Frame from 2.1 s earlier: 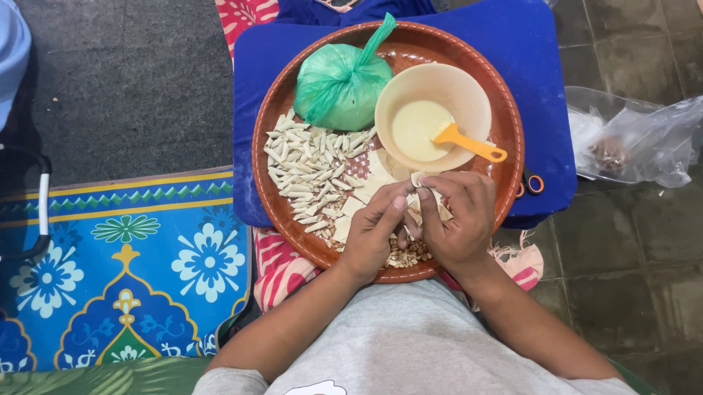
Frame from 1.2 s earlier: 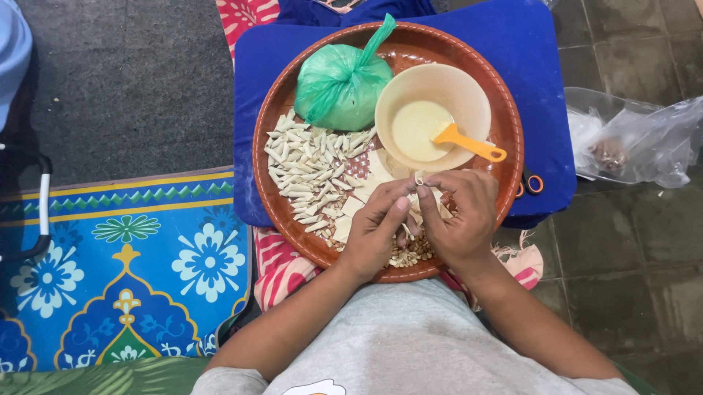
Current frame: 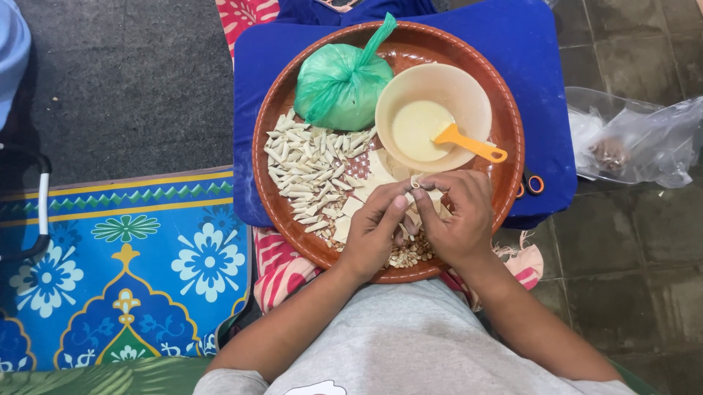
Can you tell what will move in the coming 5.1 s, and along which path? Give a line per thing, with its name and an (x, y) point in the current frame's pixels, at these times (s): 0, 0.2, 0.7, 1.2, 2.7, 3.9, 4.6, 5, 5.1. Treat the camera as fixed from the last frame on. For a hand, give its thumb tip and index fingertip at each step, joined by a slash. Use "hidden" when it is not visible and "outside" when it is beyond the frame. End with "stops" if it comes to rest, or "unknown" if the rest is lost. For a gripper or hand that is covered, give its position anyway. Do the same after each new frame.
small pale dough wrapper: (416, 184) (415, 185) (414, 188) (414, 187) (408, 200) stops
left hand: (400, 199)/(414, 183) (400, 198)/(413, 184) (400, 198)/(411, 185) (403, 198)/(411, 186) (404, 211)/(405, 200) (407, 215)/(405, 206) (410, 214)/(408, 208) stops
right hand: (413, 187)/(422, 183) (412, 189)/(420, 185) (413, 190)/(421, 187) (411, 189)/(418, 186) (414, 209)/(416, 200) (413, 200)/(415, 185) stops

